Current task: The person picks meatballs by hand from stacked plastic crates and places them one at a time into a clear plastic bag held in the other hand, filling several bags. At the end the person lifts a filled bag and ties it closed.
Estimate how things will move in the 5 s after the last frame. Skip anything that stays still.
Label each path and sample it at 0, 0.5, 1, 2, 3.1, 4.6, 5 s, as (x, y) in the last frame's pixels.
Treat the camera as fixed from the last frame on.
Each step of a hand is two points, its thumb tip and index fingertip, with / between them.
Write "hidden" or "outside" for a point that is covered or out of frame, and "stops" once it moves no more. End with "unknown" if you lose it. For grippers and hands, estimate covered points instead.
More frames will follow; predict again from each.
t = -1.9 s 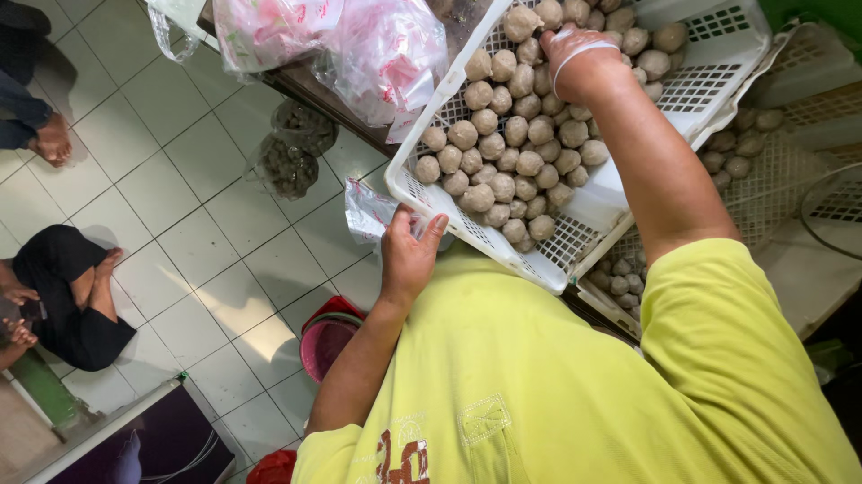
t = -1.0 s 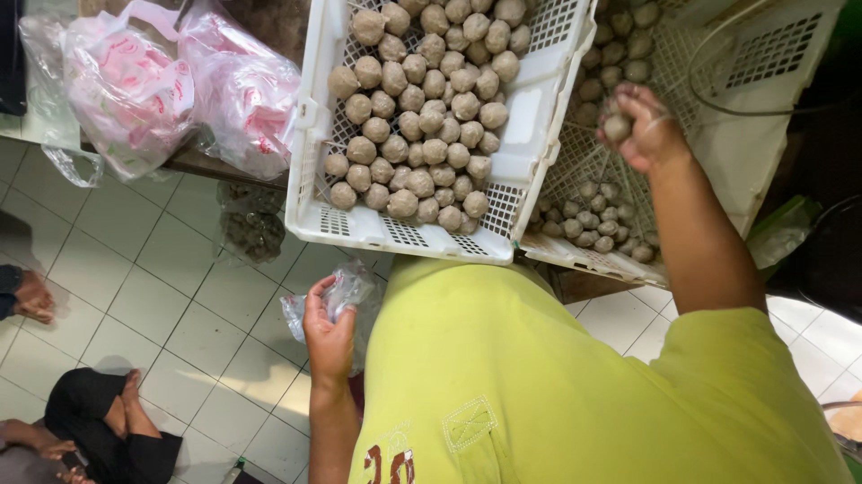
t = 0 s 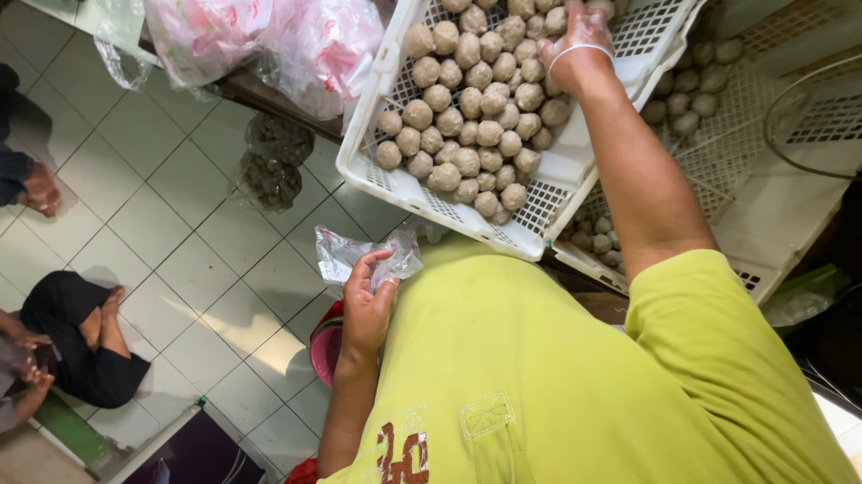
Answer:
clear plastic bag: (364, 261) (350, 259) (341, 259) (352, 252) (368, 238) (354, 241) (369, 225)
pair of meatballs: hidden hidden hidden hidden hidden (596, 0) (664, 150)
left hand: (396, 280)/(392, 254) (380, 276)/(374, 251) (369, 275)/(362, 251) (385, 276)/(378, 250) (399, 273)/(392, 245) (381, 271)/(374, 246) (396, 255)/(393, 229)
right hand: (538, 49)/(571, 5) (495, 41)/(507, 26) outside (482, 28)/(486, 1) (578, 17)/outside outside (684, 122)/(674, 116)

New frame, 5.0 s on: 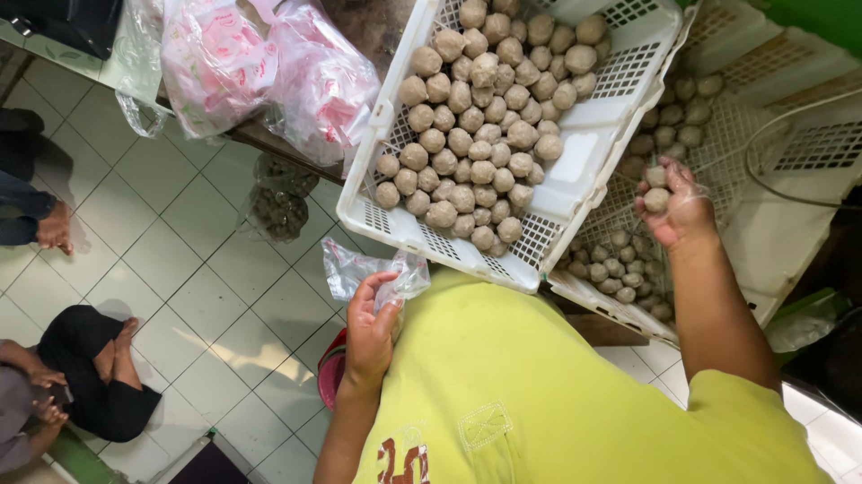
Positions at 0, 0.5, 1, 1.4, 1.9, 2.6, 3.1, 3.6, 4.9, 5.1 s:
clear plastic bag: (373, 273) (372, 280) (369, 293) (362, 297) (351, 296) (350, 292) (355, 285) (378, 264) (363, 302) (370, 294)
left hand: (399, 301)/(396, 275) (400, 308)/(393, 283) (401, 322)/(392, 296) (397, 322)/(389, 298) (386, 322)/(377, 298) (383, 315)/(376, 292) (386, 314)/(379, 290) (408, 292)/(404, 266) (395, 322)/(385, 299) (400, 318)/(392, 296)
right hand: (673, 162)/(663, 156) (653, 144)/(691, 111) (550, 109)/(552, 63) (559, 106)/(544, 84) (539, 120)/(529, 93) (406, 144)/(404, 148) (420, 190)/(432, 182) (663, 176)/(662, 165) (538, 39)/(541, 16) (505, 15)/outside

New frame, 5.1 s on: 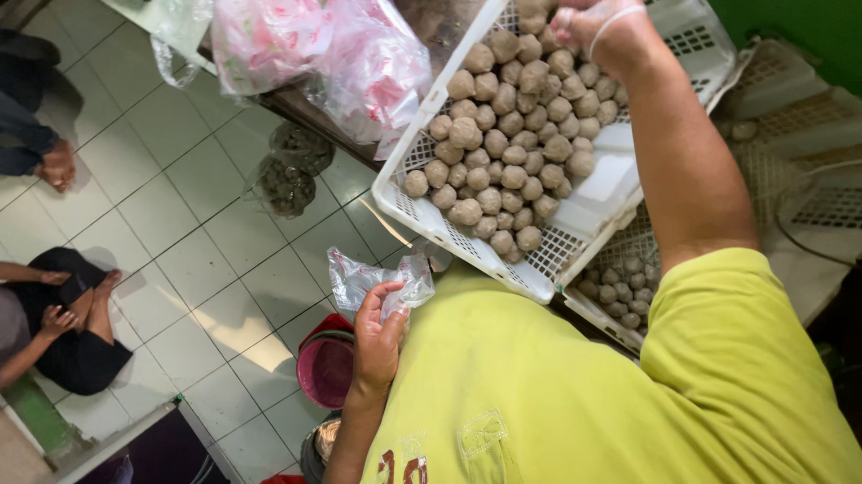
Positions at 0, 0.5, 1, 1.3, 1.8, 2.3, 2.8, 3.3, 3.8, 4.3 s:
clear plastic bag: (379, 282) (374, 279) (374, 279) (372, 281) (374, 283) (373, 269) (403, 252) (373, 275) (368, 284) (376, 267)
left hand: (404, 311)/(400, 287) (399, 308)/(394, 283) (400, 307)/(395, 281) (398, 309)/(393, 285) (399, 309)/(393, 285) (399, 299)/(395, 274) (427, 288)/(431, 264) (397, 304)/(394, 279) (394, 314)/(389, 290) (400, 300)/(398, 276)
right hand: (557, 33)/(560, 12) (634, 89)/(629, 66) (593, 109)/(610, 73) (620, 62)/(614, 59) (600, 94)/(584, 79) (692, 163)/(675, 161) (679, 183)/(686, 173) (634, 94)/(635, 87) (637, 96)/(641, 92) (699, 192)/(677, 195)

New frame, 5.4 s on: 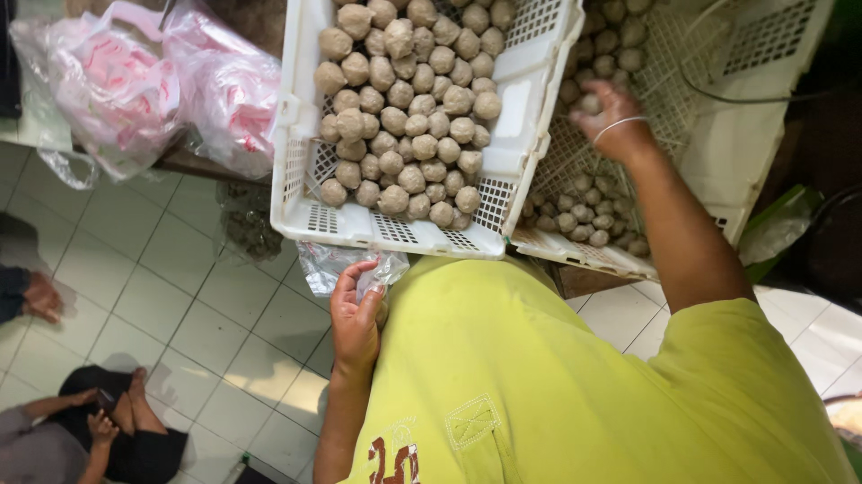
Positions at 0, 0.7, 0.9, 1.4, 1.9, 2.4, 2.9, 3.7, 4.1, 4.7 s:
clear plastic bag: (350, 268) (345, 297) (345, 302) (338, 305) (337, 306) (331, 303) (331, 301) (325, 298) (322, 298) (340, 280)
left hand: (383, 288)/(376, 265) (380, 313)/(367, 292) (380, 316)/(366, 296) (372, 319)/(359, 300) (371, 320)/(358, 301) (367, 319)/(354, 299) (368, 316)/(355, 296) (363, 312)/(351, 293) (362, 314)/(352, 293) (372, 305)/(364, 283)
right hand: (572, 119)/(582, 89) (471, 43)/(466, 39) (475, 43)/(452, 33) (457, 9)/outside outside (478, 147)/(451, 114) (500, 58)/(482, 49) (452, 105)/(449, 105) (414, 125)/(424, 118) (458, 161)/(447, 145)

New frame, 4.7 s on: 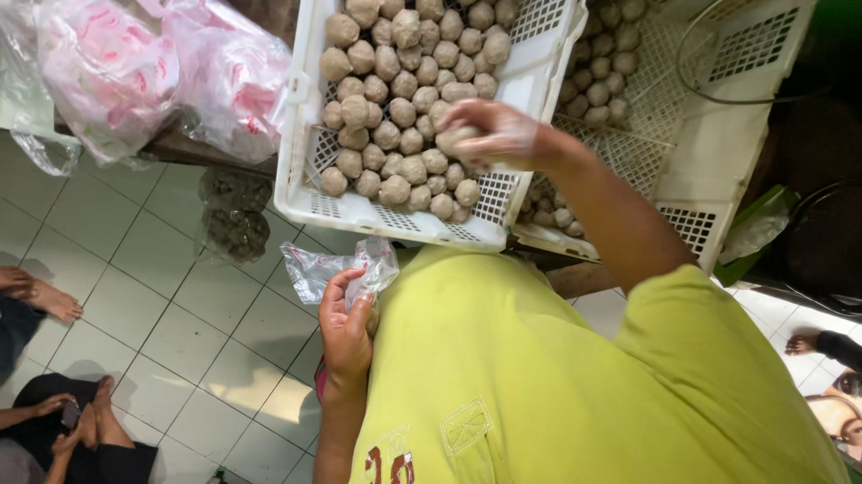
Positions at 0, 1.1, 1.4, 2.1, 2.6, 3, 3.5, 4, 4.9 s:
clear plastic bag: (338, 270) (348, 282) (327, 296) (317, 296) (316, 295) (324, 285) (348, 269) (338, 276) (313, 259)
meatball: hidden hidden hidden hidden hidden (457, 133) (606, 70) hidden hidden
left hand: (371, 296)/(363, 274) (384, 300)/(374, 278) (366, 313)/(353, 292) (354, 315)/(341, 294) (351, 314)/(338, 293) (356, 306)/(346, 285) (384, 291)/(376, 269) (373, 297)/(363, 275) (358, 292)/(358, 268)
right hand: (462, 152)/(450, 137) (471, 136)/(449, 120) (472, 112)/(450, 112) (483, 52)/(474, 43) (467, 141)/(450, 125) (460, 151)/(452, 131) (628, 31)/(624, 16) (611, 39)/(612, 21) (471, 141)/(466, 137)

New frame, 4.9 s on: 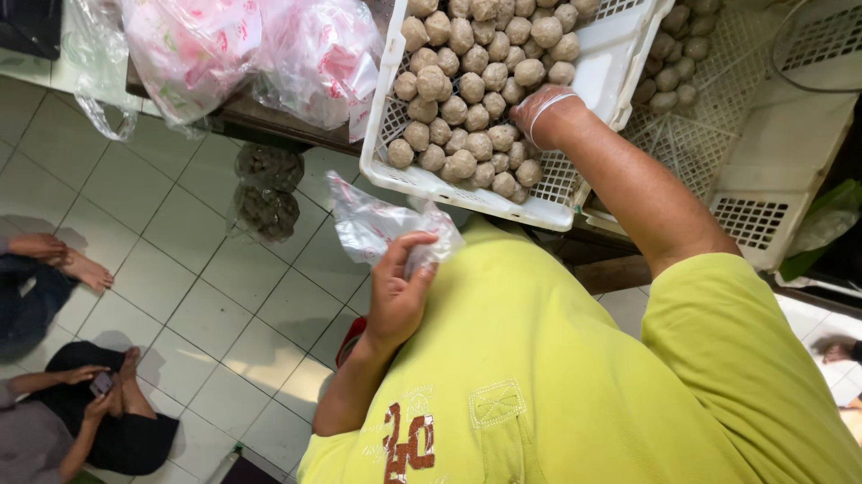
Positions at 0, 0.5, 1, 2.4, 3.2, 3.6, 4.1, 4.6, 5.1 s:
clear plastic bag: (388, 226) (400, 220) (427, 228) (378, 257) (377, 245) (386, 244) (401, 239) (392, 238) (400, 228)
left hand: (430, 262)/(432, 237) (446, 253)/(450, 230) (480, 255)/(483, 228) (430, 284)/(428, 259) (429, 270)/(427, 244) (435, 267)/(433, 243) (451, 261)/(449, 239) (441, 259)/(439, 237) (450, 254)/(448, 233)
right hand: (530, 122)/(523, 119) (530, 109)/(523, 88) (532, 118)/(526, 113) (547, 123)/(515, 111) (556, 120)/(528, 100) (565, 100)/(552, 95) (500, 61)/(472, 22) (534, 15)/(495, 43) (563, 39)/(550, 12)

